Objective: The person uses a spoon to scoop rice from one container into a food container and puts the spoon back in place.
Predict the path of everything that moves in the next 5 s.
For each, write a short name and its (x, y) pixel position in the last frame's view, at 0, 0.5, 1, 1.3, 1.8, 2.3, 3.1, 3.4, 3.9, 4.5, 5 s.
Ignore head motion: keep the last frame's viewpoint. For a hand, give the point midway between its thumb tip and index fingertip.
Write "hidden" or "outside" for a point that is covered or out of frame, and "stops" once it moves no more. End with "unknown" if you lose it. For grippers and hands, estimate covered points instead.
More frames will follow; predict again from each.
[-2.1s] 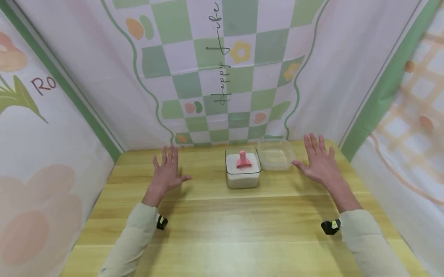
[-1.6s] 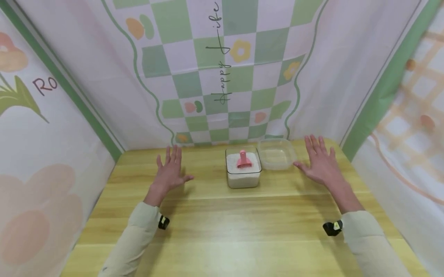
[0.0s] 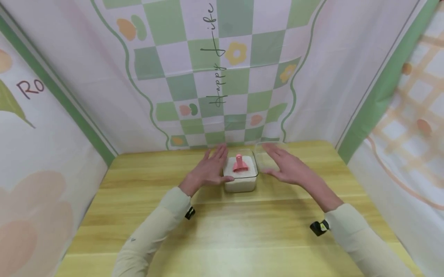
pink plastic scoop: (240, 164) (238, 164) (242, 159) (244, 153) (244, 157) (245, 165) (248, 165) (248, 166) (249, 166) (251, 161) (255, 158)
right hand: (273, 157) (245, 163) (253, 152) (255, 149) (262, 155) (265, 162) (269, 164) (271, 169) (271, 172) (275, 168) (277, 165)

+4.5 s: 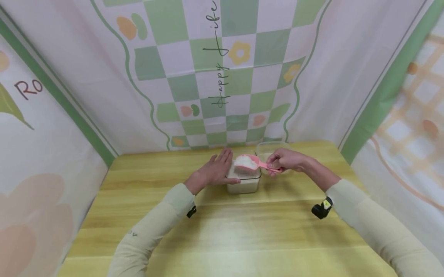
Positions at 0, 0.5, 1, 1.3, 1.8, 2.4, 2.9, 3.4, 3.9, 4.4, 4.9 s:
pink plastic scoop: (254, 162) (258, 159) (266, 155) (276, 153) (282, 154) (283, 154) (285, 153) (286, 153) (285, 153) (286, 153) (282, 150)
right hand: (278, 169) (281, 167) (290, 164) (298, 162) (302, 161) (303, 158) (303, 158) (305, 158) (305, 159) (310, 156) (307, 152)

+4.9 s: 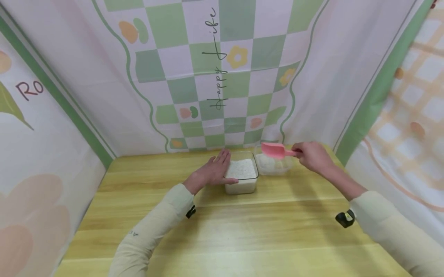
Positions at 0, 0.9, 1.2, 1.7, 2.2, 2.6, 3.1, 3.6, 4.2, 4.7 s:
pink plastic scoop: (279, 152) (253, 156) (245, 156) (242, 162) (245, 168) (245, 169) (248, 167) (251, 163) (257, 158) (267, 156)
right hand: (302, 153) (277, 157) (269, 157) (261, 160) (265, 166) (264, 168) (269, 170) (273, 168) (279, 164) (288, 163)

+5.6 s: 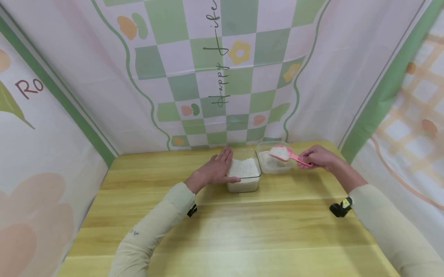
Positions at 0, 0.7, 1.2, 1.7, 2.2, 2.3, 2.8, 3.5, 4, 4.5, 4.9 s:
pink plastic scoop: (287, 155) (286, 156) (288, 156) (289, 155) (287, 156) (287, 155) (285, 152) (263, 152) (248, 159) (241, 159) (240, 160)
right hand: (308, 159) (306, 160) (309, 159) (311, 159) (312, 157) (312, 157) (308, 155) (288, 155) (274, 158) (262, 156) (257, 158)

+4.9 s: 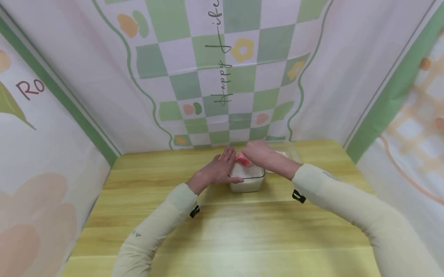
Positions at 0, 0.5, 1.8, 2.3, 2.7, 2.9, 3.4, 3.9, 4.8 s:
pink plastic scoop: (243, 160) (245, 164) (252, 166) (255, 164) (262, 160) (265, 158) (278, 155) (291, 152) (294, 151)
right hand: (260, 157) (260, 161) (274, 171) (280, 170) (286, 166) (289, 165) (301, 163) (312, 160) (313, 158)

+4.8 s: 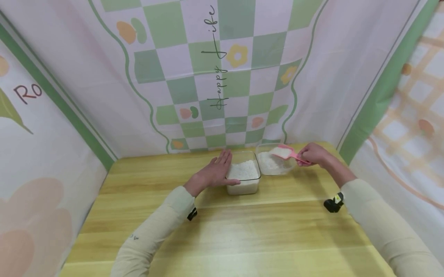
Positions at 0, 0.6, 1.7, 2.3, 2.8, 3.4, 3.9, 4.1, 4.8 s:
pink plastic scoop: (289, 153) (290, 153) (290, 154) (288, 146) (267, 149) (248, 155) (238, 168) (242, 168) (246, 170)
right hand: (307, 160) (311, 159) (313, 159) (311, 153) (294, 154) (270, 157) (248, 167) (256, 167) (264, 170)

